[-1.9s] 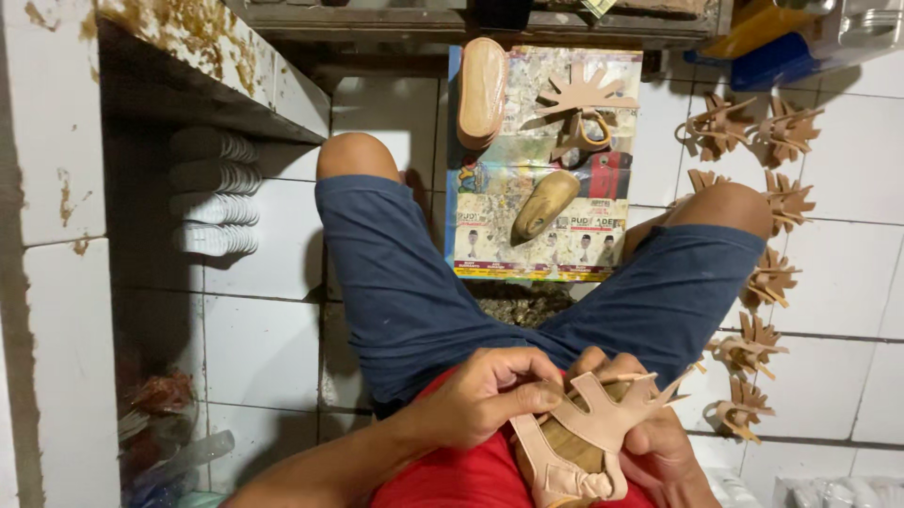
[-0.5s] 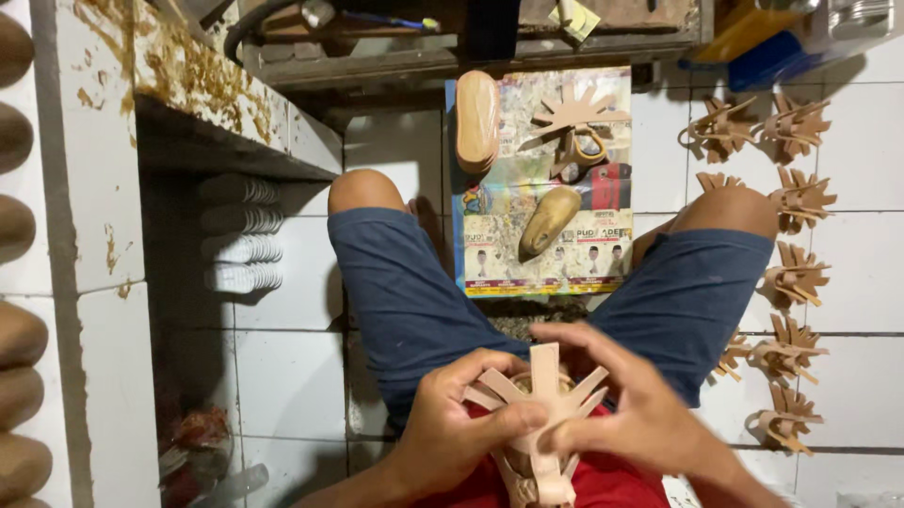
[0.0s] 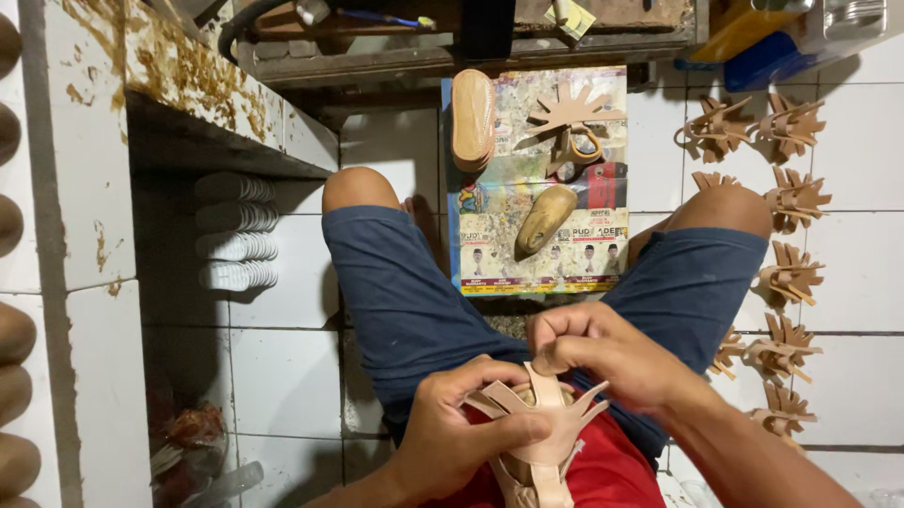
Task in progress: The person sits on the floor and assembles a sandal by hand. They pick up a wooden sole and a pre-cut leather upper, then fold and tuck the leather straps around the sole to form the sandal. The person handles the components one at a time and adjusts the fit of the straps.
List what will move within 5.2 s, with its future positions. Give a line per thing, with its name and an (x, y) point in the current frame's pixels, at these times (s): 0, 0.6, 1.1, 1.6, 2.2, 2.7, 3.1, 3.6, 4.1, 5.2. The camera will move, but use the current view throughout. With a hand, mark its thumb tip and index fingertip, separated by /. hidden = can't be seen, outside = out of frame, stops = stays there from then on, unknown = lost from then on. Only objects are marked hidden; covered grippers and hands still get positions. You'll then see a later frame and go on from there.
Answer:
tan leather sandal on wooden last: (540, 440) (539, 447) (538, 451) (550, 485) (529, 453) (515, 451) (526, 480) (521, 451) (533, 466) (553, 456)
left hand: (538, 427)/(526, 389) (530, 437)/(525, 393) (535, 459)/(527, 407) outside/(531, 462) (510, 440)/(514, 395) (481, 434)/(484, 394) (497, 487)/(507, 430) (508, 440)/(509, 392) (521, 491)/(531, 438) (524, 403)/(536, 413)
right hand: (543, 359)/(556, 365) (567, 393)/(563, 356) (569, 409)/(556, 388) (597, 505)/(570, 468) (597, 405)/(549, 371) (543, 401)/(535, 405) (556, 447)/(448, 373) (564, 397)/(566, 403) (559, 440)/(510, 383) (586, 457)/(571, 397)

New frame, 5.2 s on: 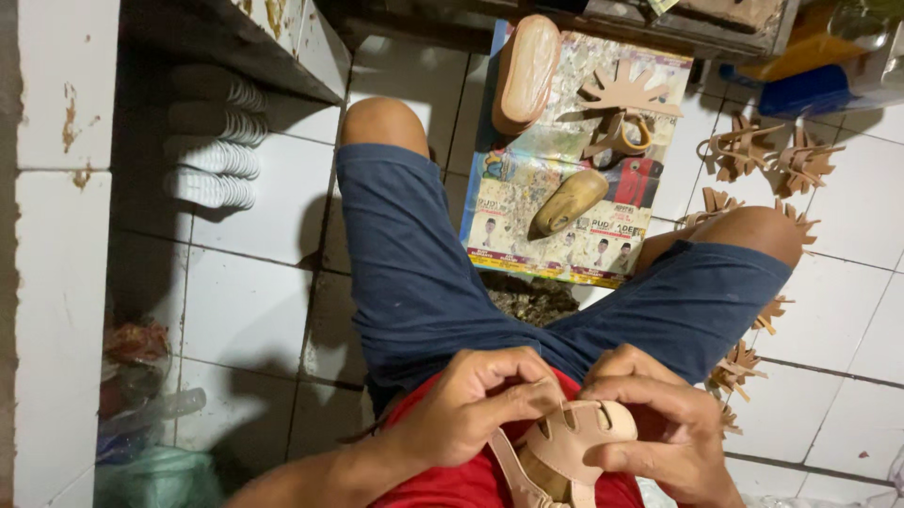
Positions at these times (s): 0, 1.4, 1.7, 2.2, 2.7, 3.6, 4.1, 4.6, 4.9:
tan leather sandal on wooden last: (565, 454) (555, 478) (554, 442) (539, 425) (510, 425) (517, 467) (516, 435) (521, 395) (536, 301)
left hand: (545, 396)/(554, 408) (537, 455)/(591, 407) (549, 409)/(557, 382) (536, 408)/(538, 367) (482, 405)/(484, 361) (487, 486)/(504, 424) (493, 425)/(492, 382) (506, 369)/(507, 318) (508, 288)/(506, 245)
right hand: (599, 461)/(591, 397) (574, 506)/(619, 361) (574, 460)/(613, 314) (545, 424)/(566, 296) (552, 391)/(537, 367) (555, 463)/(472, 343) (567, 441)/(573, 353) (563, 395)/(591, 302) (557, 367)/(614, 303)

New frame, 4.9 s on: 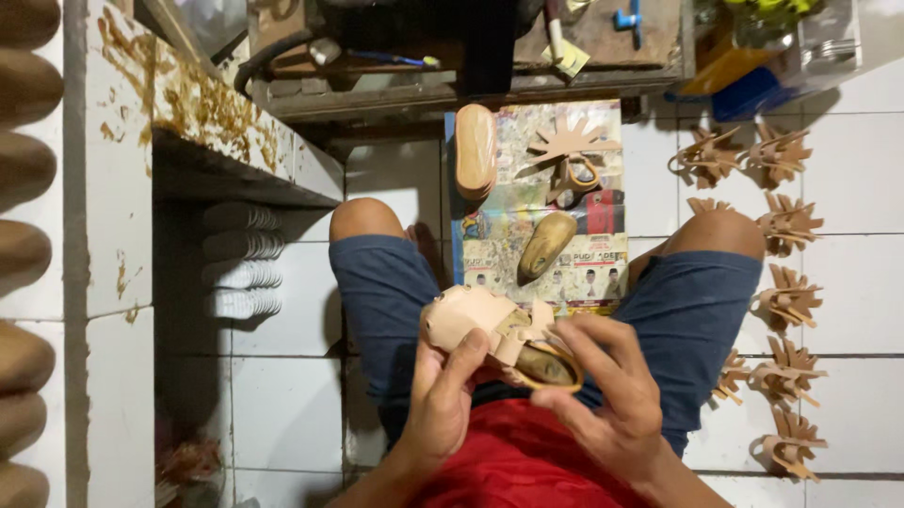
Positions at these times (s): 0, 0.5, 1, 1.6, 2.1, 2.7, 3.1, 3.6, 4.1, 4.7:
tan leather sandal on wooden last: (500, 339) (515, 322) (516, 319) (550, 240) (516, 261) (520, 259) (510, 303) (510, 306) (511, 317) (540, 222)
left hand: (474, 333)/(470, 296) (496, 318)/(490, 296) (507, 343)/(484, 295) (547, 291)/(520, 288) (476, 304)/(501, 272) (489, 316)/(482, 264) (488, 301)/(492, 267) (480, 299)/(491, 276) (483, 314)/(489, 278) (538, 265)/(519, 254)
right hand: (532, 395)/(563, 326) (543, 363)/(565, 315) (539, 370)/(568, 325) (597, 279)/(584, 271) (523, 331)/(588, 295) (560, 306)/(587, 263) (545, 360)/(563, 314) (541, 352)/(559, 304) (538, 369)/(557, 321) (594, 247)/(577, 245)

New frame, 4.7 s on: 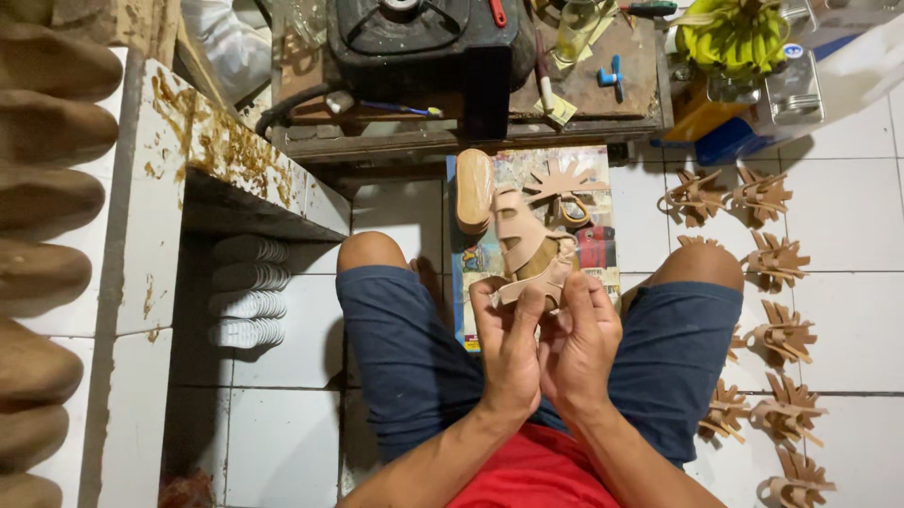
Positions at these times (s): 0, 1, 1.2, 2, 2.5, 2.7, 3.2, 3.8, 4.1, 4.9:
tan leather sandal on wooden last: (531, 257) (402, 288) (408, 293) (420, 296) (414, 297) (428, 305) (442, 313) (439, 314) (454, 308) (480, 291)
left hand: (529, 295)/(513, 285) (410, 299)/(399, 289) (413, 299)/(401, 291) (415, 298)/(408, 290) (418, 309)/(409, 300) (424, 333)/(412, 302) (429, 344)/(418, 328) (426, 342)/(412, 333) (429, 342)/(415, 332) (428, 327)/(474, 317)
right hand: (581, 280)/(566, 278) (410, 291)/(408, 280) (410, 282)/(421, 274) (431, 265)/(421, 251) (414, 296)/(421, 283) (428, 320)/(423, 263) (436, 333)/(444, 300) (423, 295)/(428, 287) (443, 270)/(426, 249) (456, 248)/(456, 269)

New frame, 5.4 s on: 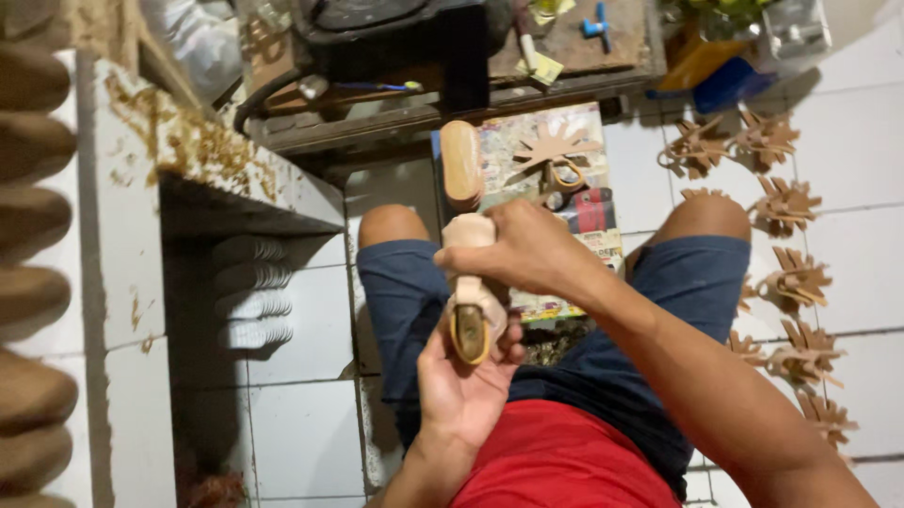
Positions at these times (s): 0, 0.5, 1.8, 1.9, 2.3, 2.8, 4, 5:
tan leather sandal on wooden last: (473, 292) (460, 271) (433, 291) (435, 292) (441, 274) (501, 238) (498, 271) (517, 368)
left hand: (446, 309)/(487, 295) (445, 315)/(422, 305) (436, 312)/(418, 309) (437, 313)/(416, 312) (440, 304)/(415, 262) (490, 293)/(453, 227) (468, 286)/(473, 247) (504, 355)/(518, 336)
right hand: (449, 260)/(476, 255) (490, 275)/(467, 220) (462, 285)/(429, 277) (458, 297)/(429, 284) (475, 263)/(456, 247) (522, 267)/(496, 225) (525, 282)/(522, 251) (531, 345)/(512, 316)

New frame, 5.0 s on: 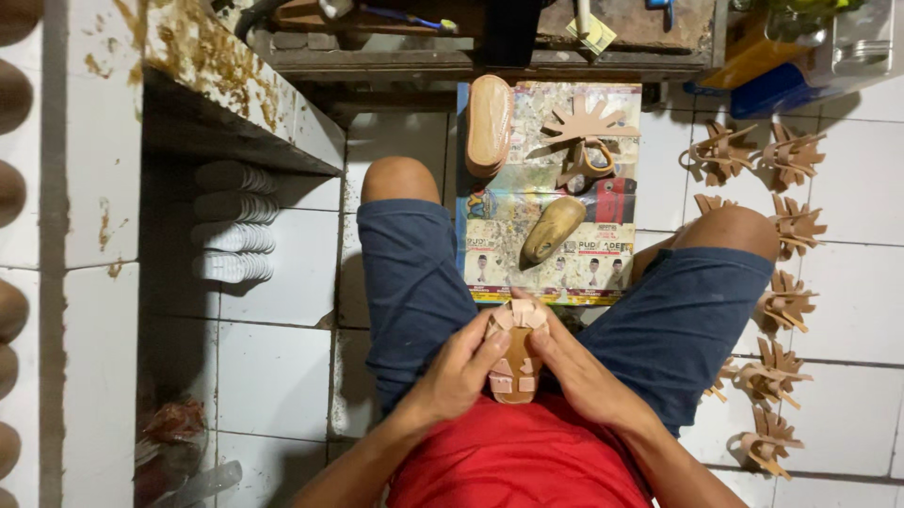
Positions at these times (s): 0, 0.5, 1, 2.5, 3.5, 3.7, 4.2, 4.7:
tan leather sandal on wooden last: (516, 350) (507, 358) (506, 361) (571, 336) (531, 268) (536, 279) (536, 292) (527, 286)
left hand: (507, 336)/(522, 318) (513, 340)/(511, 329) (510, 341)/(510, 329) (540, 264)/(583, 258) (502, 231)/(526, 227) (515, 250)/(518, 216) (531, 291)/(527, 223) (496, 253)/(528, 219)
right hand: (536, 330)/(517, 295) (532, 343)/(514, 319) (520, 340)/(518, 327) (590, 290)/(574, 253) (578, 283)/(576, 259) (574, 291)/(571, 264) (566, 321)/(567, 297) (596, 284)/(592, 257)

